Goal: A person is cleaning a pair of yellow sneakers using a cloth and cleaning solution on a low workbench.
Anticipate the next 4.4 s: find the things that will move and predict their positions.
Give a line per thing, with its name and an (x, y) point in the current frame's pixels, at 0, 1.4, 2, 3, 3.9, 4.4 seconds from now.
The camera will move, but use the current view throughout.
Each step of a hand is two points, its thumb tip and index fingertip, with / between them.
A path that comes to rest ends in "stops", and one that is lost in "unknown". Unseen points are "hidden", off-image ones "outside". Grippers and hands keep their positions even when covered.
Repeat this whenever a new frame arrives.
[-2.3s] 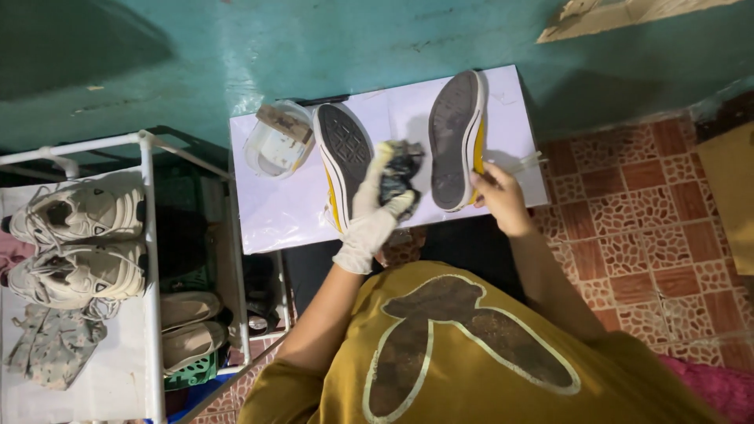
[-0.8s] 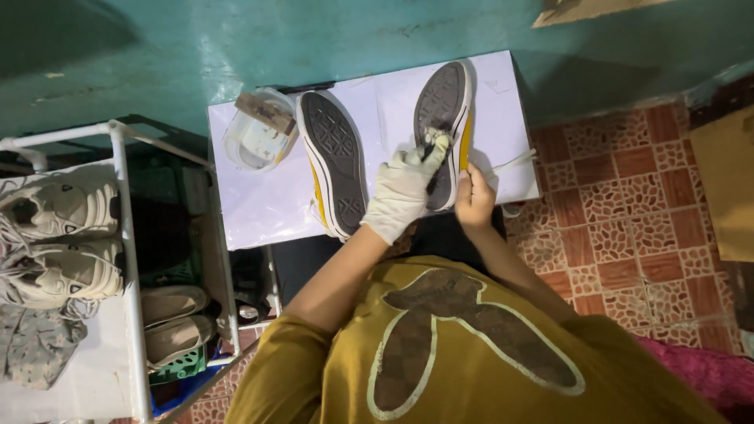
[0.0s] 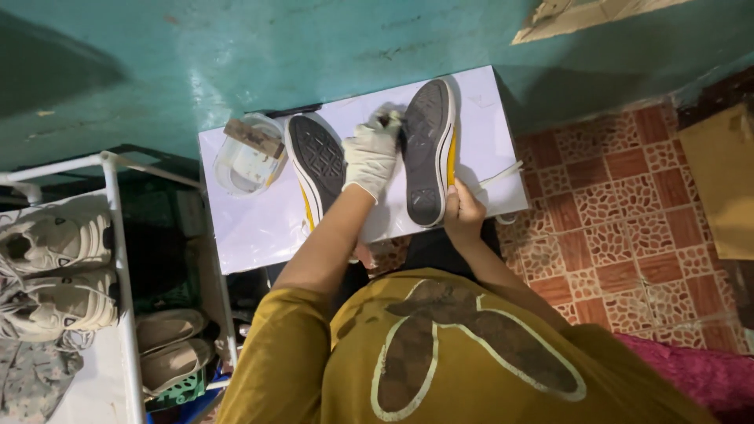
yellow canvas sneaker: (430, 151) (416, 156) (431, 150) (425, 138) (434, 147) (427, 142)
dark patterned cloth: (390, 122) (393, 96) (407, 162) (416, 166) (423, 121) (384, 122)
left hand: (394, 119)/(382, 128) (403, 92)/(396, 93) (409, 178)/(415, 152) (429, 188)/(429, 146) (435, 130)/(429, 115) (384, 123)/(381, 125)
right hand: (454, 187)/(454, 177) (447, 191)/(445, 179) (457, 184)/(453, 172) (456, 168)/(450, 163) stops

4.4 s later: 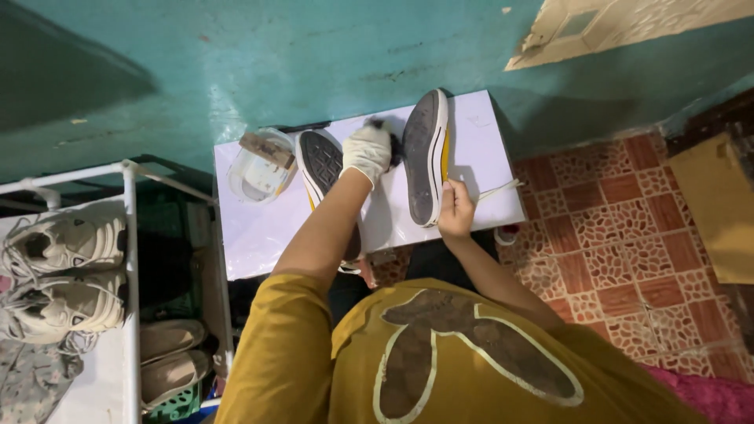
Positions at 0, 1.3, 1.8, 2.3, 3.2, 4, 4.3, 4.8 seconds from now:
yellow canvas sneaker: (426, 157) (428, 165) (425, 160) (428, 172) (431, 160) (429, 156) (429, 158) (420, 163)
dark patterned cloth: (386, 139) (432, 103) (405, 191) (436, 127) (409, 145) (410, 203) (401, 210) (408, 252)
left hand: (387, 139)/(383, 142) (443, 94)/(433, 101) (406, 205)/(408, 187) (462, 111)/(449, 106) (423, 163)/(426, 129) (416, 225)/(413, 193) (421, 232)/(424, 213) (417, 256)/(421, 228)
right hand: (450, 183)/(442, 181) (447, 189)/(441, 185) (446, 188)/(440, 183) (447, 188)/(450, 179) (459, 184)/(454, 176) (454, 182)/(452, 175) (446, 181)/(456, 171) (415, 181)/(412, 173)

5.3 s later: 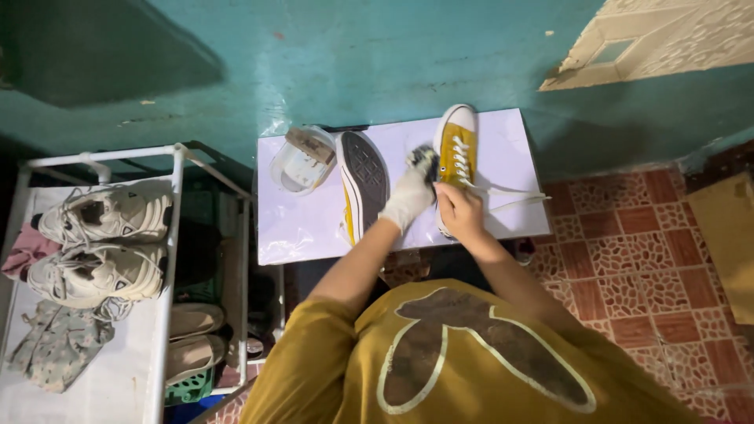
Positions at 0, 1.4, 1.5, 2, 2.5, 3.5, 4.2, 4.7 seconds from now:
yellow canvas sneaker: (363, 190) (363, 190) (363, 190) (363, 190) (363, 190) (363, 190) (363, 190) (387, 178)
dark patterned cloth: (423, 164) (476, 135) (485, 122) (485, 172) (473, 127) (490, 174) (507, 139) (517, 152)
left hand: (435, 165)/(438, 155) (479, 210)/(449, 155) (484, 209)/(450, 152) (486, 211)/(454, 155) (483, 207)/(452, 153) (483, 204)/(452, 155) (350, 213)/(341, 204) (402, 211)/(393, 182)
right hand: (438, 188)/(433, 184) (465, 135)/(468, 126) (477, 117)/(483, 122) (476, 174)/(473, 163) (462, 132)/(465, 116) (478, 155)/(478, 155) (484, 153)/(483, 134) (453, 208)/(431, 177)

